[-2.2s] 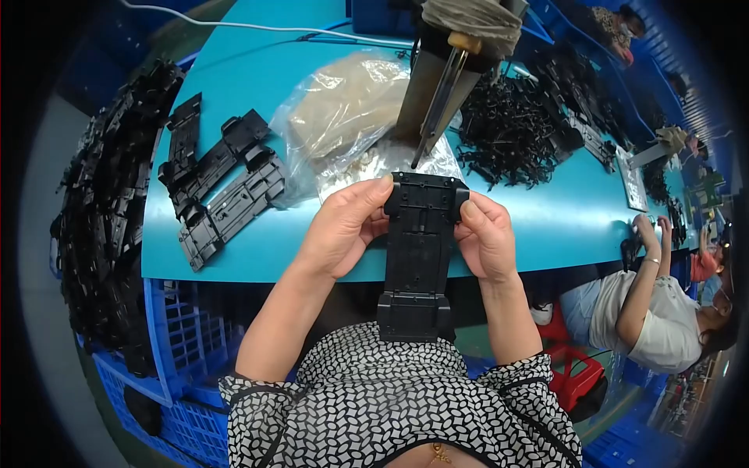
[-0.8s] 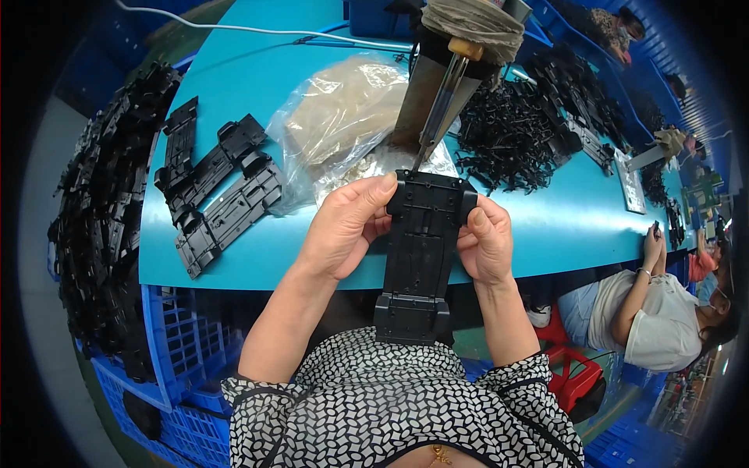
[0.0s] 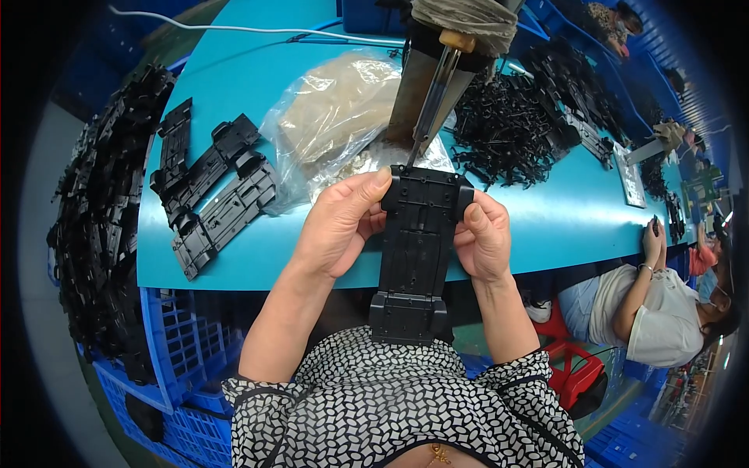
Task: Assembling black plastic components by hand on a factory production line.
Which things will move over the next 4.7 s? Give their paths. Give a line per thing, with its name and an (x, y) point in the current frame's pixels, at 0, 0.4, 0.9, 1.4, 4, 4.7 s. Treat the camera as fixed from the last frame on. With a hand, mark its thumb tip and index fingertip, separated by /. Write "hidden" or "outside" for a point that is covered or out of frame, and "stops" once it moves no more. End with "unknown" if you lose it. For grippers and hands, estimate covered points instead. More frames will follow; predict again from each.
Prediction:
black plastic toy car chassis: (417, 255) (415, 255) (415, 255) (391, 257) (366, 244) (369, 246)
left hand: (379, 170)/(398, 186) (379, 171)/(397, 186) (381, 170)/(400, 184) (363, 175)/(380, 189) (332, 160)/(353, 173) (335, 165)/(355, 175)
right hand: (468, 209)/(445, 193) (468, 208)/(444, 193) (471, 209)/(446, 192) (444, 207)/(422, 195) (428, 204)/(402, 182) (428, 204)/(402, 185)

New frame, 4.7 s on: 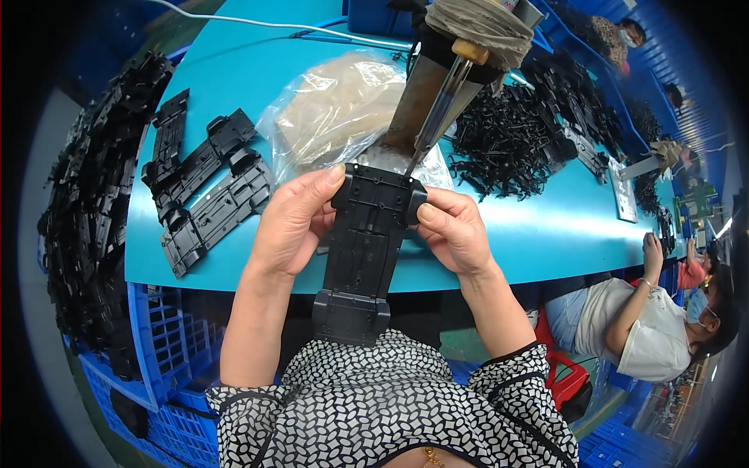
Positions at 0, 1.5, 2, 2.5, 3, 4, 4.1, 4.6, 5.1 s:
black plastic toy car chassis: (364, 253) (395, 258) (405, 258) (404, 257) (403, 257) (402, 258) (402, 258) (389, 272) (485, 356)
left hand: (334, 168)/(354, 179) (370, 174)/(388, 187) (380, 180)/(397, 187) (380, 180)/(397, 188) (377, 181)/(396, 190) (378, 183)/(399, 191) (378, 184)/(398, 191) (360, 194)/(380, 202) (299, 219)/(316, 212)
right hand: (426, 213)/(401, 192) (453, 214)/(428, 193) (464, 218)/(436, 191) (464, 221)/(438, 192) (463, 225)/(440, 191) (462, 230)/(438, 197) (463, 229)/(439, 196) (446, 231)/(424, 202) (499, 367)/(501, 338)

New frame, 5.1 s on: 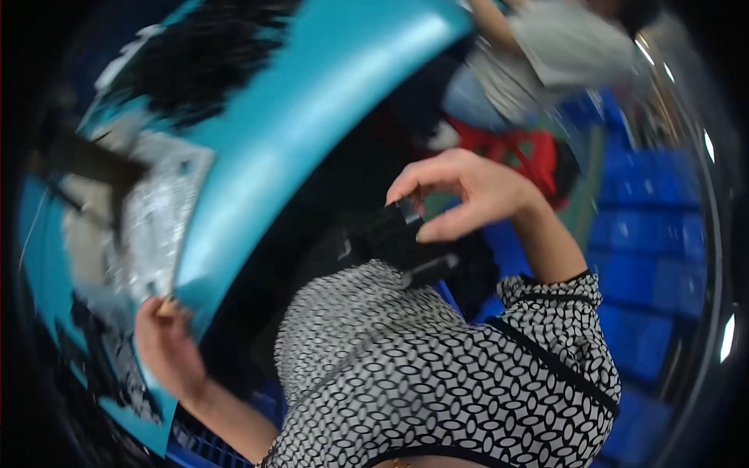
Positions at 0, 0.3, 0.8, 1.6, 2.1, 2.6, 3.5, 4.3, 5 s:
black plastic toy car chassis: (396, 242) (494, 263) hidden hidden hidden hidden hidden hidden hidden
black plastic toy car chassis: (70, 351) (70, 351) (70, 351) (48, 339) (229, 339) (220, 294) (208, 342) (243, 329) (249, 337)
small black plastic clip: hidden hidden hidden hidden hidden hidden hidden (236, 105) (252, 115)
left hand: (145, 319)/(152, 296) (147, 304)/(158, 282) (154, 348)/(161, 339) unknown
right hand: (426, 239)/(394, 206) (505, 270)/(505, 259) (425, 246)/(412, 224) (351, 260)/(331, 248) (233, 291)/(208, 281) (281, 258)/(255, 247) (332, 366)/(273, 354) (245, 111)/(235, 94) (262, 95)/(253, 88)

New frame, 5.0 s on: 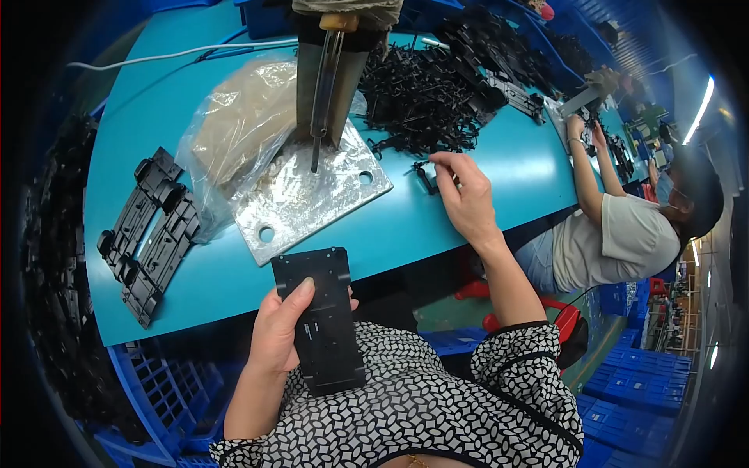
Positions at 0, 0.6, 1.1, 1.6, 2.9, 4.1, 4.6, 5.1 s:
black plastic toy car chassis: (321, 319) (331, 318) (339, 314) (343, 320) (344, 331) stops
small black plastic clip: (424, 177) (406, 199) (394, 219) (333, 262) (337, 277) (342, 277) stops
left hand: (308, 281)/(332, 276) (320, 279)/(344, 269) (315, 270)/(346, 261) (296, 264)/(336, 237) (307, 271)/(349, 253) (316, 279)/(344, 270) (319, 279)/(352, 277) (324, 279)/(355, 278)
right hand: (440, 171)/(438, 161) (417, 199)/(418, 193) (405, 229)/(402, 210) (355, 271)/(342, 256) (359, 288)/(351, 280) (370, 277)/(353, 262) (364, 285)/(348, 272) (366, 286)/(353, 273)

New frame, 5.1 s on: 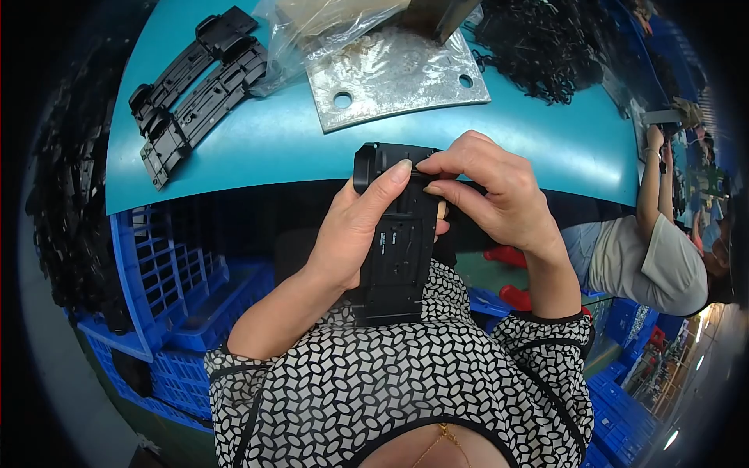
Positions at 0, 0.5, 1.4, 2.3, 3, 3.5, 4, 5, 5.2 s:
black plastic toy car chassis: (394, 238) (390, 241) (394, 238) (388, 199) (399, 191) (415, 202) (418, 173) (433, 148) (434, 148)
small black plastic clip: (418, 174) (419, 191) (423, 191) (410, 168) hidden hidden hidden hidden hidden
left hand: (399, 164)/(428, 179) (399, 186)/(409, 162) (415, 201)/(412, 162) (413, 207)/(389, 130) (403, 168)/(336, 87) (381, 109)/(400, 125) (384, 86)/(399, 99) (402, 52)/(426, 70) (406, 50)/(430, 68)
right hand: (442, 188)/(436, 166) (441, 198)/(433, 179) (458, 197)/(448, 185) (433, 186)/(431, 163) (458, 131)/(420, 132) (476, 123)/(431, 124) (472, 94)/(448, 104) (504, 89)/(463, 78) (507, 90)/(465, 76)

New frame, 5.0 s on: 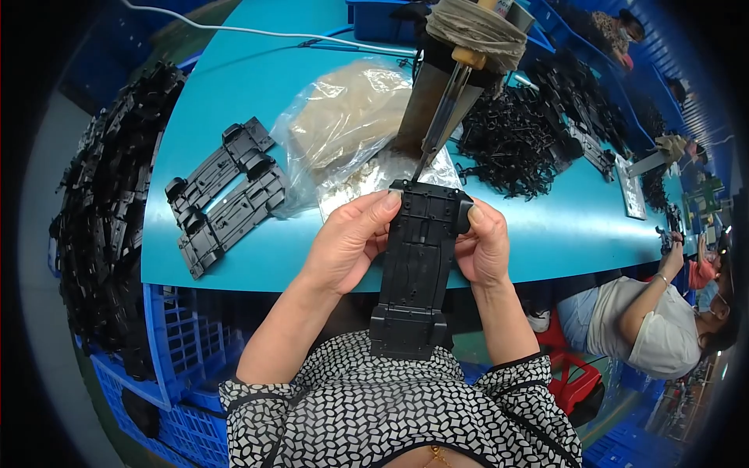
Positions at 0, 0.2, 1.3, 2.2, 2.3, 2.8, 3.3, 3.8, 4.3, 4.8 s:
black plastic toy car chassis: (417, 269) (418, 269) (418, 269) (418, 270) (418, 270) (418, 269) (390, 266) (380, 260) stops
left hand: (389, 194)/(411, 202) (392, 193)/(413, 201) (393, 189)/(414, 198) (393, 187)/(414, 196) (393, 187)/(414, 197) (395, 185)/(414, 196) (365, 186)/(387, 194) (347, 181)/(371, 188) stops
right hand: (475, 210)/(444, 199) (478, 210)/(445, 198) (475, 208)/(450, 192) (477, 208)/(451, 193) (478, 207)/(451, 193) (477, 207)/(450, 194) (452, 204)/(426, 202) (441, 197)/(412, 194) stops

